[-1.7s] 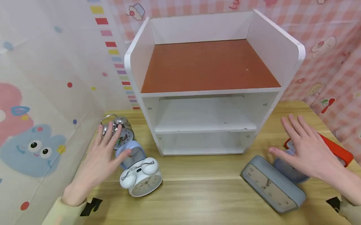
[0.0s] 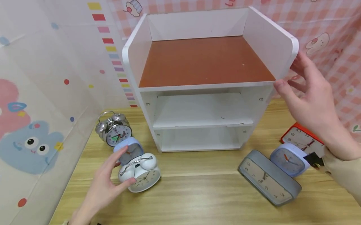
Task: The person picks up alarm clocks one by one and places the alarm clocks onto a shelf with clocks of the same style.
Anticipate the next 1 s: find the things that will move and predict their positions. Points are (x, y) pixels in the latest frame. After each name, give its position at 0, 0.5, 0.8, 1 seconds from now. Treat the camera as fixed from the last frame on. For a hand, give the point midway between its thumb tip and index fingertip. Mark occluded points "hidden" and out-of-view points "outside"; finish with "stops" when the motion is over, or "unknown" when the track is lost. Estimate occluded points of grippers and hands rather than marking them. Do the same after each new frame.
right hand: (277, 67) (280, 53) (280, 50) (279, 50)

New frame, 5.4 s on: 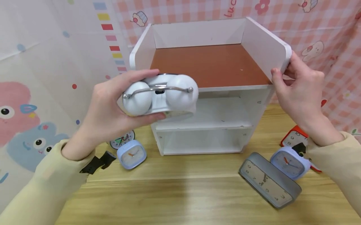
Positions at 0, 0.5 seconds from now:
white twin-bell alarm clock: (162, 97) (165, 69)
left hand: (160, 97) (159, 64)

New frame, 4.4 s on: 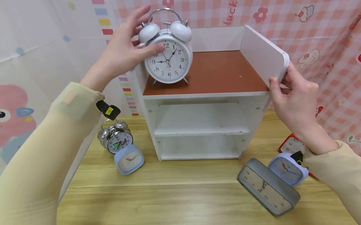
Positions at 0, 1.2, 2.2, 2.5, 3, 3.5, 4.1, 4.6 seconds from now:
left hand: (157, 32) (108, 68) (109, 113) (109, 120) (111, 126) (112, 129) (112, 131) (110, 132)

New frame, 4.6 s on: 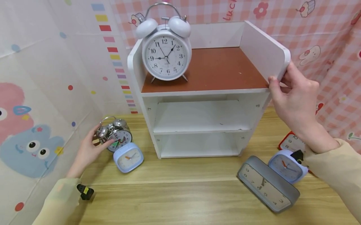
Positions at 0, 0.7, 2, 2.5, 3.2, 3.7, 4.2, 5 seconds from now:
chrome twin-bell alarm clock: (116, 136) (116, 136) (115, 135) (110, 130) (99, 123) (101, 123) (113, 123) (155, 113)
left hand: (109, 131) (108, 131) (111, 132) (106, 128) (92, 124) (92, 124) (101, 121) (139, 111)

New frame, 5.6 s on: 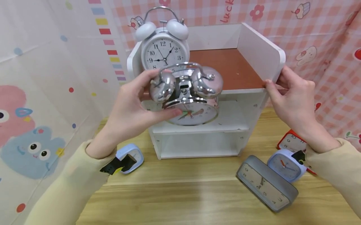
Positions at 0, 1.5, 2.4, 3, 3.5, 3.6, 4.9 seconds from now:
chrome twin-bell alarm clock: (189, 98) (240, 54) (241, 53) (240, 52) (238, 51) stops
left hand: (175, 95) (233, 44) (232, 42) (232, 37) (231, 34) (231, 33) (231, 27)

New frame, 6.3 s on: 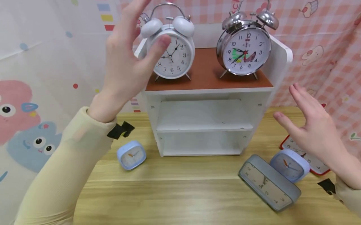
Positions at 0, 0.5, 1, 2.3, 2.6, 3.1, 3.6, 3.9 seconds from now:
gray rectangular alarm clock: (270, 182) (270, 182) (270, 182) (266, 182) (265, 181) (263, 179) (259, 178) (254, 177)
left hand: (161, 21) (131, 50) (139, 57) (141, 61) stops
right hand: (278, 99) (272, 123) (265, 142) (259, 169) (257, 169) (254, 166) (250, 165) (245, 164)

